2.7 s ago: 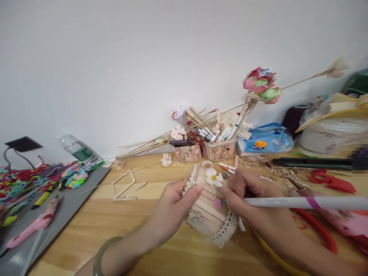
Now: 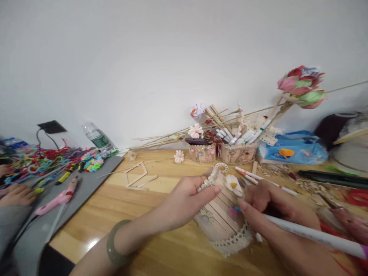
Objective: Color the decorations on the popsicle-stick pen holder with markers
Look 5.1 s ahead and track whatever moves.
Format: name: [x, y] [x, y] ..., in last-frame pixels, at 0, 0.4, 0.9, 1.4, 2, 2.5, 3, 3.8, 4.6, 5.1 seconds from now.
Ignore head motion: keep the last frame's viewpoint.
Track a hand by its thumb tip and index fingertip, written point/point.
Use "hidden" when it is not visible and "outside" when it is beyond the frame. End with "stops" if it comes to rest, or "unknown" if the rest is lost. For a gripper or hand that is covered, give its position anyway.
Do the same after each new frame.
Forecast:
lace-trimmed popsicle-stick pen holder with white daisy: [224, 212] [223, 212] [223, 212] [222, 212] [222, 212] [222, 211] [220, 210] stops
white marker with blue tip and purple band: [302, 232] [297, 233] [293, 232] [290, 234] [289, 233] [289, 233] [288, 223] [285, 228] [285, 226] [287, 226]
left hand: [223, 187]/[221, 200] [223, 188]/[216, 201] [222, 188]/[217, 201] [220, 188]/[216, 202] [220, 188]/[214, 203] [220, 188]/[216, 203] [219, 185]/[215, 200] [218, 182]/[217, 193] [217, 182]/[214, 194] [218, 183]/[215, 196]
right hand: [237, 199]/[261, 220] [238, 200]/[260, 223] [236, 200]/[258, 223] [235, 201]/[258, 223] [235, 202]/[261, 224] [235, 201]/[261, 223] [232, 202]/[251, 213] [234, 200]/[259, 225] [233, 199]/[254, 220] [236, 199]/[260, 220]

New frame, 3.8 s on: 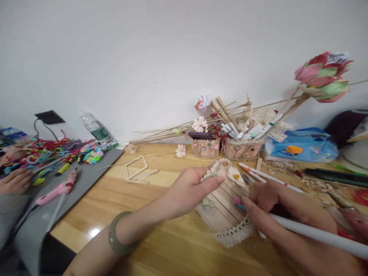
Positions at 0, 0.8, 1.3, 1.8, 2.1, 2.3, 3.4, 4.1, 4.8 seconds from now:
lace-trimmed popsicle-stick pen holder with white daisy: [224, 205] [224, 205] [225, 205] [225, 205] [225, 206] [225, 206] [231, 206] stops
white marker with blue tip and purple band: [305, 230] [303, 227] [305, 227] [304, 227] [305, 226] [303, 225] [331, 205] [324, 194] [323, 200]
left hand: [225, 177]/[223, 189] [224, 178]/[220, 190] [226, 179]/[221, 192] [225, 179]/[220, 192] [227, 179]/[221, 192] [226, 178]/[220, 191] [233, 180]/[226, 192] stops
right hand: [244, 197]/[273, 224] [242, 197]/[266, 219] [245, 196]/[273, 220] [244, 195]/[273, 220] [244, 195]/[271, 217] [242, 195]/[264, 217] [254, 188]/[286, 208] [264, 174]/[278, 197] [252, 182]/[276, 201]

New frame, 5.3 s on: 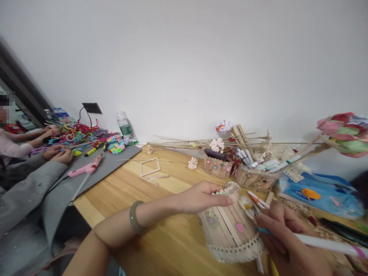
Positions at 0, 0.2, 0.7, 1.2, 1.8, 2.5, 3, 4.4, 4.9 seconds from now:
white marker with blue tip and purple band: [313, 242] [314, 241] [325, 251] [324, 257] [321, 264] [318, 263] [321, 265] [329, 265] [329, 268]
left hand: [238, 204]/[232, 209] [238, 203]/[233, 209] [243, 204]/[237, 213] [246, 207]/[239, 216] [243, 207]/[239, 216] [241, 204]/[239, 215] [243, 206]/[238, 217] [243, 206]/[236, 219] [242, 208]/[235, 221]
right hand: [256, 209]/[275, 234] [256, 212]/[273, 234] [257, 213]/[279, 238] [257, 213]/[280, 242] [254, 215]/[275, 241] [249, 215]/[273, 243] [253, 218]/[277, 243] [256, 220]/[280, 248] [254, 220]/[280, 249]

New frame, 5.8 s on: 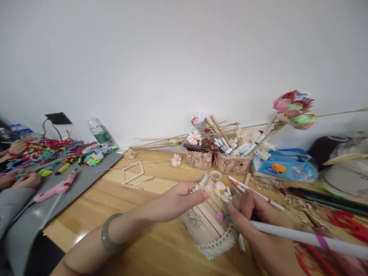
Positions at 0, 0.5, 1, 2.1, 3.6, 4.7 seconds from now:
white marker with blue tip and purple band: [286, 233] [286, 233] [285, 229] [281, 234] [282, 226] [279, 219]
right hand: [225, 207]/[247, 225] [225, 205]/[251, 226] [228, 200]/[250, 221] [224, 208]/[245, 229] [225, 203]/[249, 223] [223, 203]/[243, 214]

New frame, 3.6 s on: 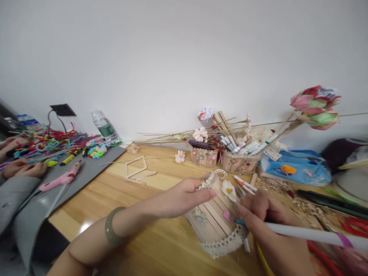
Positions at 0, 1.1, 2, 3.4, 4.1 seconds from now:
white marker with blue tip and purple band: [299, 232] [298, 225] [295, 232] [303, 230] [303, 208]
left hand: [220, 191]/[221, 203] [225, 198]/[224, 211] [219, 195]/[231, 202] [221, 197]/[221, 210] [223, 195]/[224, 210]
right hand: [234, 203]/[260, 225] [233, 204]/[254, 217] [230, 200]/[254, 226] [233, 202]/[259, 224] [251, 182]/[268, 208]

